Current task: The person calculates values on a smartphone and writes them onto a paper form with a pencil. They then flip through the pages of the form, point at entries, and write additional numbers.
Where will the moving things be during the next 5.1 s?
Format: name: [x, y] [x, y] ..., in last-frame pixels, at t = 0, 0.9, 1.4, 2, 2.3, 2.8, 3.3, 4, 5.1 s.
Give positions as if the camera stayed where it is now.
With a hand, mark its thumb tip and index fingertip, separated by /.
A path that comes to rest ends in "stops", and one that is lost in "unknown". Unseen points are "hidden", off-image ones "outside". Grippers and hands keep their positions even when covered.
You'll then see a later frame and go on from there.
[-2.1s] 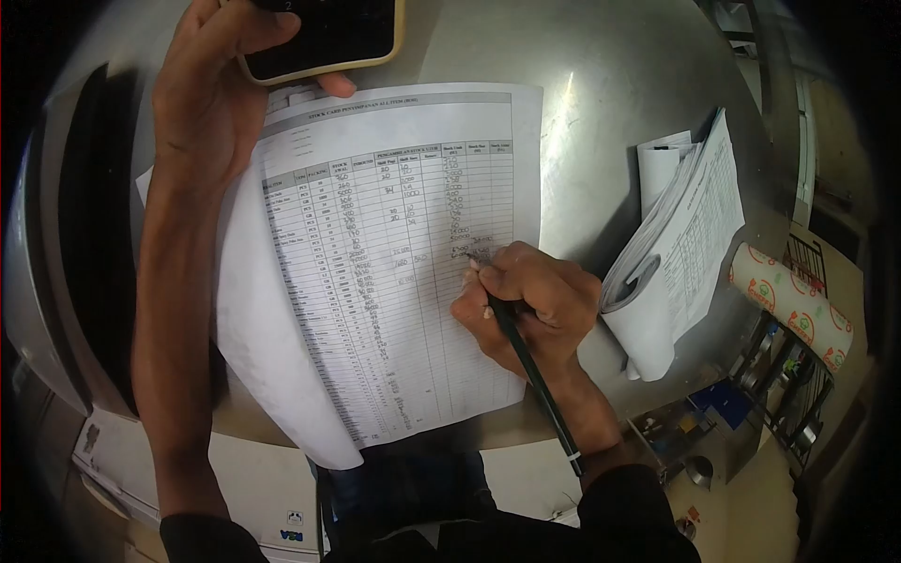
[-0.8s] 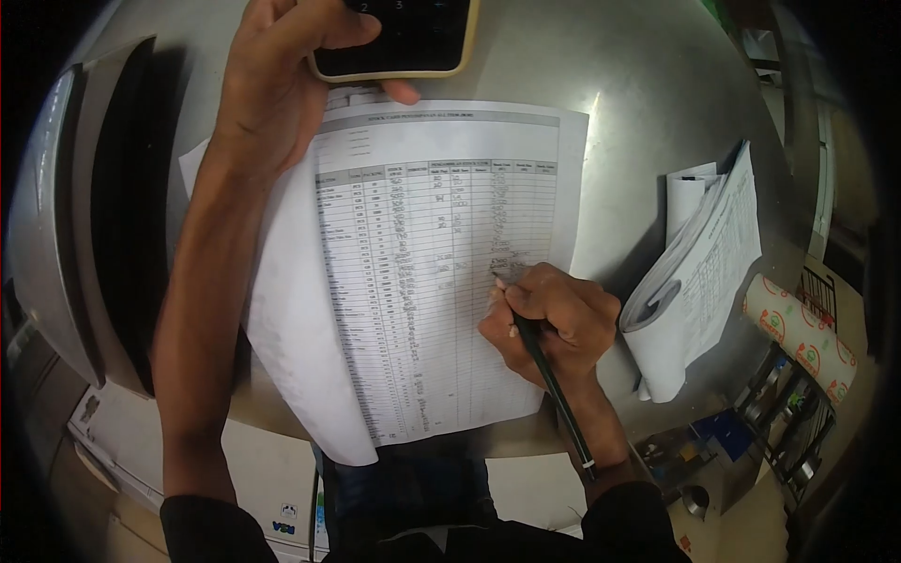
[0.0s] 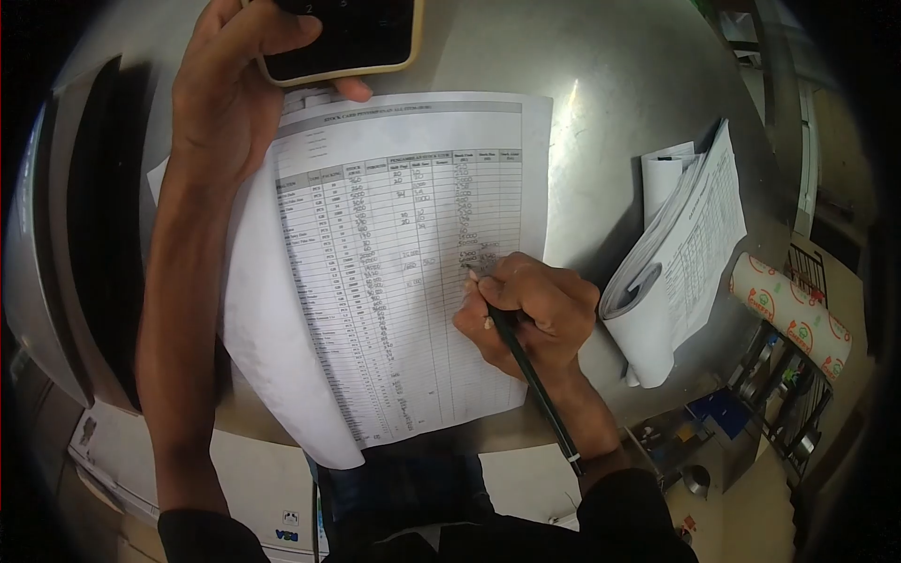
dark green pencil: [527, 367] [534, 368] [547, 368] [544, 365] [534, 369] [520, 366] [532, 366] stops
smartphone in a yellowish case: [342, 31] [336, 32] [341, 36] [341, 31] [342, 30] [341, 48] [348, 47] [336, 55] [343, 55]
left hand: [298, 25]/outside [268, 36]/outside [302, 20]/outside [283, 30]/outside [297, 18]/outside [287, 21]/outside [306, 15]/outside [290, 22]/outside [305, 21]/outside
right hand: [468, 284]/[504, 305] [477, 283]/[512, 305] [479, 294]/[516, 309] [478, 300]/[499, 298] [473, 291]/[509, 315] [465, 288]/[497, 309] [473, 291]/[510, 317] [478, 289]/[514, 313] [469, 290]/[510, 317]

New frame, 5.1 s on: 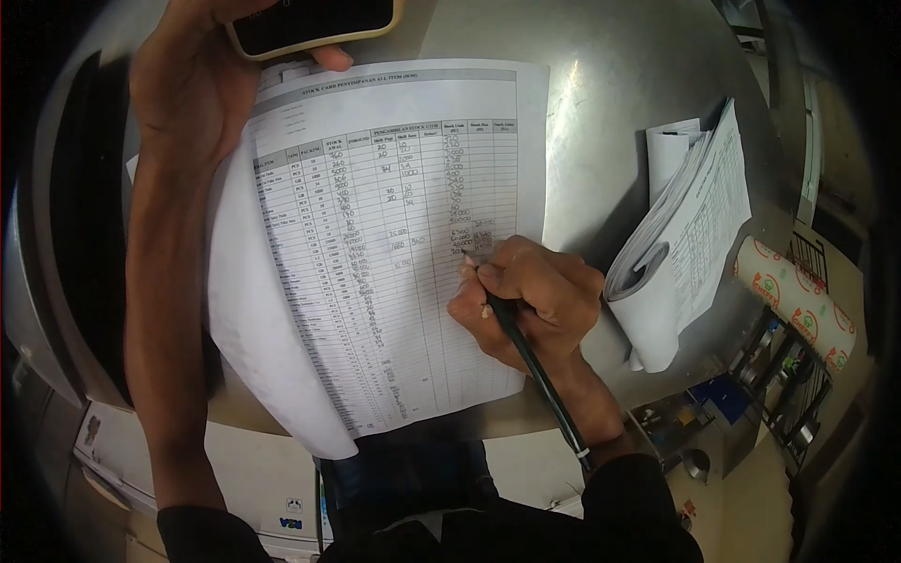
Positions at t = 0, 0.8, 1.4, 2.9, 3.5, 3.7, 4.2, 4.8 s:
dark green pencil: [529, 356] [529, 362] [581, 334] [562, 353] [562, 350] [562, 349] [562, 349] [547, 366]
smartphone in a yellowish case: [315, 21] [326, 1] [299, 4] [302, 29] [298, 30] [295, 28] [296, 36] [299, 19]
left hand: outside [247, 10]/outside unknown
right hand: [463, 270]/[507, 298] [476, 264]/[513, 294] [494, 273]/[523, 277] [484, 283]/[511, 293] [484, 284]/[511, 292] [490, 280]/[515, 296] [482, 293]/[511, 298] [480, 303]/[490, 297]

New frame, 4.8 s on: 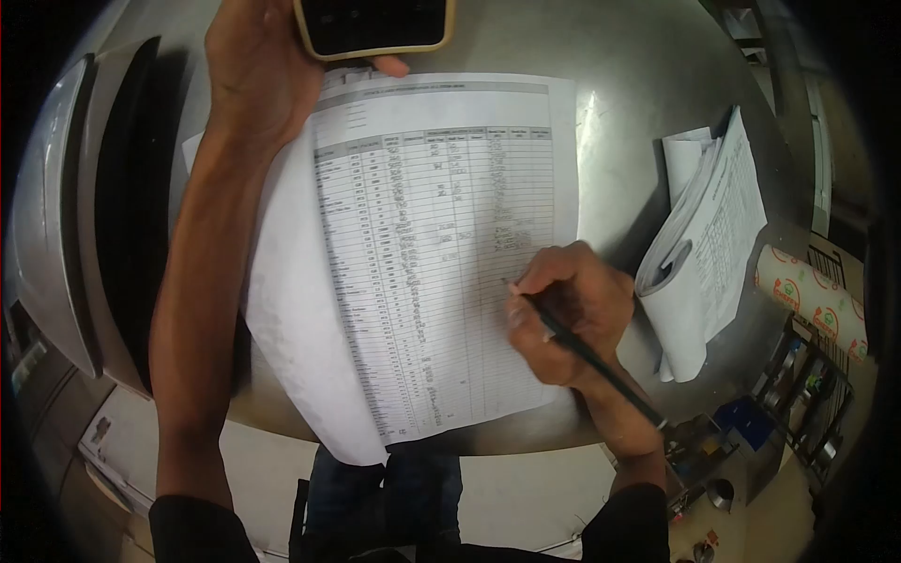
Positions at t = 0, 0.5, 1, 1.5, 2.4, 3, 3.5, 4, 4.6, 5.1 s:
dark green pencil: [587, 355] [570, 362] [569, 359] [563, 364] [564, 359] [561, 362] [583, 359] [569, 365] [592, 366] [581, 363]
smartphone in a yellowish case: [374, 24] [374, 17] [378, 20] [378, 26] [378, 30] [375, 35] [374, 41] [379, 41] outside [378, 14]
right hand: [521, 296]/[532, 288] [508, 285]/[544, 304] [502, 285]/[544, 304] [502, 288]/[538, 307] [510, 286]/[541, 301] [512, 281]/[539, 295] [523, 295]/[537, 287] [513, 289]/[543, 314] [529, 289]/[539, 285] [512, 305]/[528, 295]

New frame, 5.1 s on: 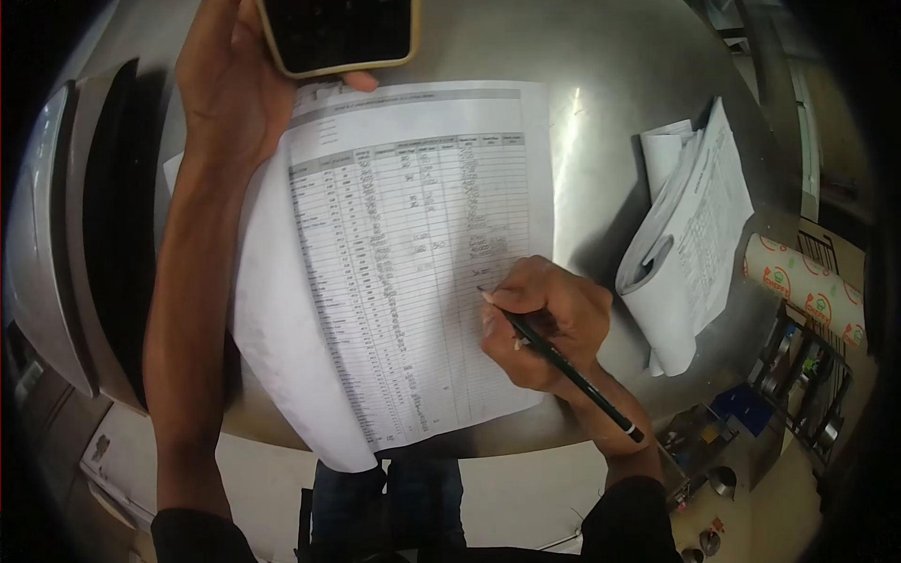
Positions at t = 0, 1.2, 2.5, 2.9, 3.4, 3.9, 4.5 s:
dark green pencil: [562, 365] [554, 356] [508, 403] [507, 402] [502, 400] stops
smartphone in a yellowish case: [341, 31] [339, 62] [342, 64] [342, 62] [344, 66] stops
right hand: [490, 310]/[505, 300] [493, 305]/[511, 305] [454, 335]/[477, 348] [453, 335]/[482, 350] [447, 331]/[474, 347] stops

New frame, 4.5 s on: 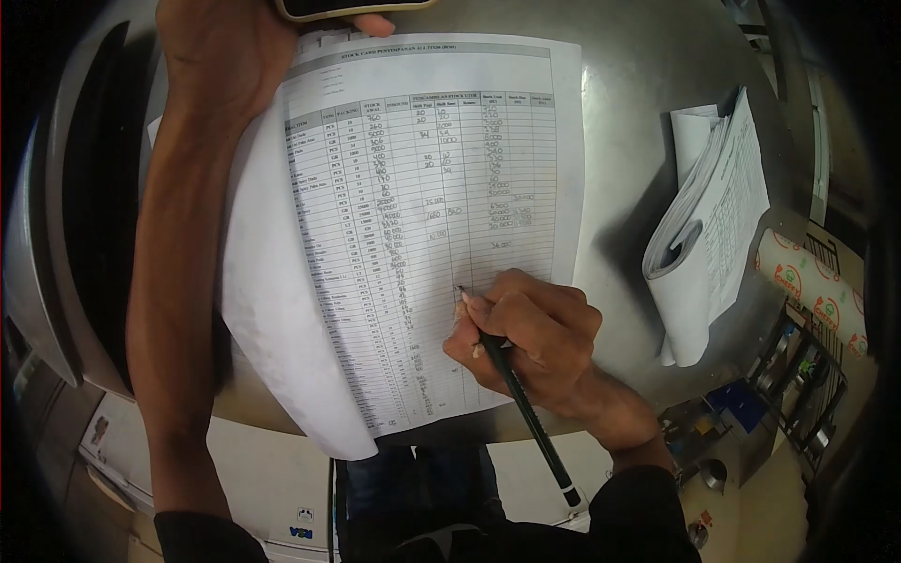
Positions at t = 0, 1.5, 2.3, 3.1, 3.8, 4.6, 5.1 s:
dark green pencil: [518, 396] [528, 388] [527, 382] [530, 378] [526, 381] [603, 384] [601, 360]
smartphone in a yellowish case: [352, 7] [390, 7] hidden [329, 18] [349, 12] outside outside
right hand: [459, 309]/[489, 326] [467, 322]/[497, 332] [469, 305]/[496, 322] [466, 300]/[494, 318] [458, 301]/[485, 311] [549, 291]/[544, 274] [526, 283]/[546, 273]

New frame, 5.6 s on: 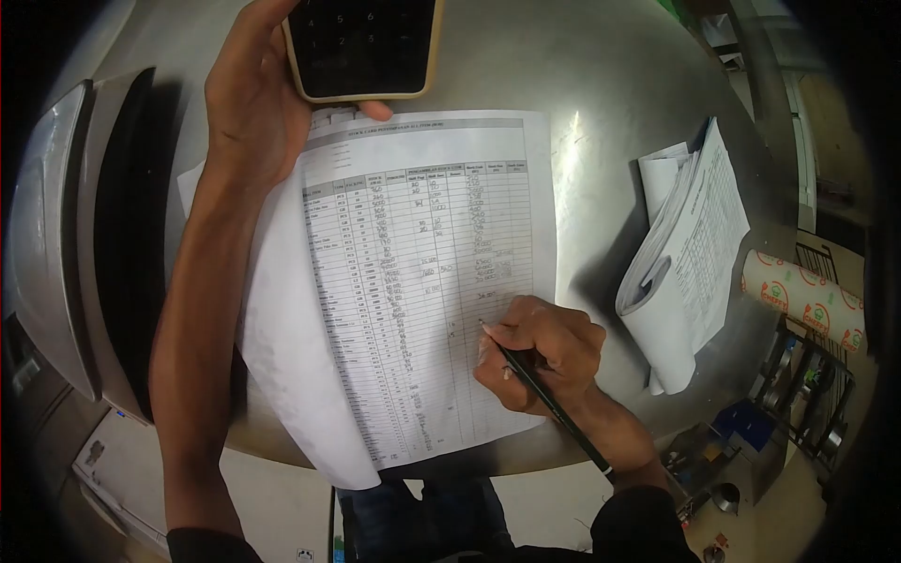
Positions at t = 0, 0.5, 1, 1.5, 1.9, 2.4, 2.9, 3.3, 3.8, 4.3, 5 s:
dark green pencil: [549, 401] [550, 390] [561, 388] [553, 387] [550, 384] [551, 390] [549, 387] [547, 382] [548, 385] stops
smartphone in a yellowish case: [363, 42] [363, 65] [363, 66] [366, 59] [362, 67] [366, 69] [364, 74] [364, 74] [367, 70] [367, 65] [368, 74]
right hand: [491, 336]/[514, 339] [497, 332]/[513, 332] [503, 330]/[515, 325] [492, 318]/[527, 336] stops

